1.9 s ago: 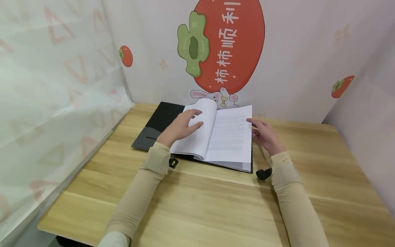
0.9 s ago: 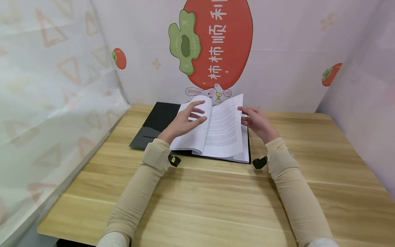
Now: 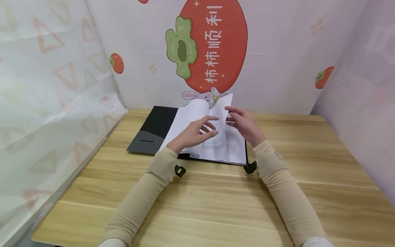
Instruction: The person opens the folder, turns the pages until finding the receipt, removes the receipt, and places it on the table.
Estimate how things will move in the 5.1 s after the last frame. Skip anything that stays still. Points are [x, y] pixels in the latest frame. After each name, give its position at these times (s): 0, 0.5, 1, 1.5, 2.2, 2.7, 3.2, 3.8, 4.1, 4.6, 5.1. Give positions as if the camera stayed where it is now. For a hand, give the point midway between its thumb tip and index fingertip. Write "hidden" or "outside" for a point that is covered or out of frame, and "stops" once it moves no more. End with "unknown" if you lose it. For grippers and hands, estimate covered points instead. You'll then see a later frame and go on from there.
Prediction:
white page with small print: [218, 127] [215, 127] [214, 127] [212, 122] [214, 123] [214, 123] [211, 122] [205, 123] [202, 124] [200, 124] [198, 125]
left hand: [218, 126] [222, 131] [221, 133] [220, 133] [214, 128] [212, 128] [209, 126] [198, 125] [193, 125] [190, 127] [188, 128]
right hand: [228, 110] [223, 111] [220, 111] [225, 108] [243, 113] [244, 115] stops

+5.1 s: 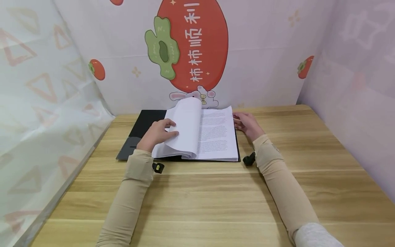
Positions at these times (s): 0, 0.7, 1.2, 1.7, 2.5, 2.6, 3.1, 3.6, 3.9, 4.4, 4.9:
white page with small print: [186, 127] [182, 129] [179, 131] [179, 132] [176, 134] [176, 134] [180, 130] stops
left hand: [175, 130] [169, 137] [165, 141] [165, 141] [163, 144] [163, 143] [172, 130] [178, 126] [181, 125] [186, 124] [189, 126]

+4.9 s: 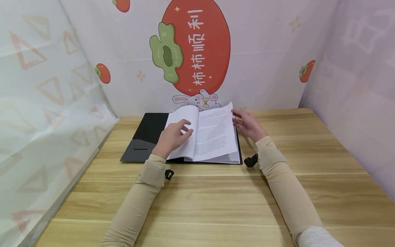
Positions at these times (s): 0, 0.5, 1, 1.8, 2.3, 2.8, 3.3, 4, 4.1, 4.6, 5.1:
white page with small print: [215, 132] [213, 131] [211, 130] [209, 124] [207, 123] [205, 123] [207, 124] [205, 124] [204, 123] [201, 126] [196, 129]
left hand: [191, 128] [197, 130] [209, 132] [220, 136] [222, 139] [221, 143] [219, 142] [210, 136] [208, 136] [201, 134] [193, 130]
right hand: [233, 110] [231, 106] [225, 104] [219, 102] [214, 104] [211, 105] [211, 105] [217, 103] [218, 104] [226, 115] [230, 119]

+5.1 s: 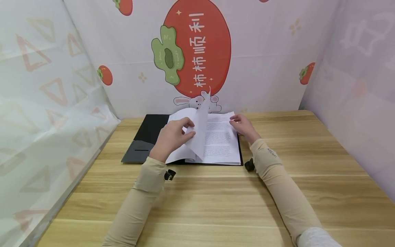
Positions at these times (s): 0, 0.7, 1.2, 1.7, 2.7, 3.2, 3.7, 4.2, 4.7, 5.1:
white page with small print: [197, 130] [187, 128] [184, 127] [182, 128] [178, 137] [178, 138] [177, 138] [178, 137] [180, 136] [180, 132]
left hand: [194, 131] [178, 129] [172, 129] [165, 135] [161, 152] [161, 153] [161, 153] [162, 152] [164, 149] [171, 136]

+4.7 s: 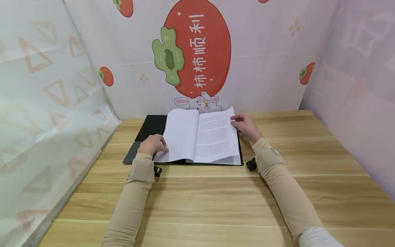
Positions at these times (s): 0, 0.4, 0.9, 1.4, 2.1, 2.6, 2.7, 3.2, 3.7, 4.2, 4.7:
white page with small print: [217, 136] [216, 135] [213, 131] [210, 129] [207, 124] [207, 124] [207, 124] [207, 125] [203, 126] [202, 128] [194, 127]
left hand: [164, 149] [172, 136] [190, 129] [204, 133] [219, 138] [217, 140] [216, 140] [214, 140] [206, 136] [199, 132] [184, 127]
right hand: [232, 120] [231, 117] [227, 113] [220, 111] [212, 113] [210, 113] [210, 113] [212, 110] [231, 118] [234, 121] [233, 122]

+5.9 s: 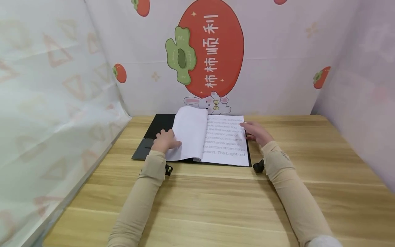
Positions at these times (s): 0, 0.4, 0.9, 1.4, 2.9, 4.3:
white page with large print: [225, 140] [225, 140] [225, 140] [225, 138] [224, 137] [217, 124]
left hand: [177, 140] [186, 138] [188, 139] [196, 138] [199, 139] [232, 141]
right hand: [243, 125] [244, 124] [247, 123] [244, 121] [243, 121] [225, 112]

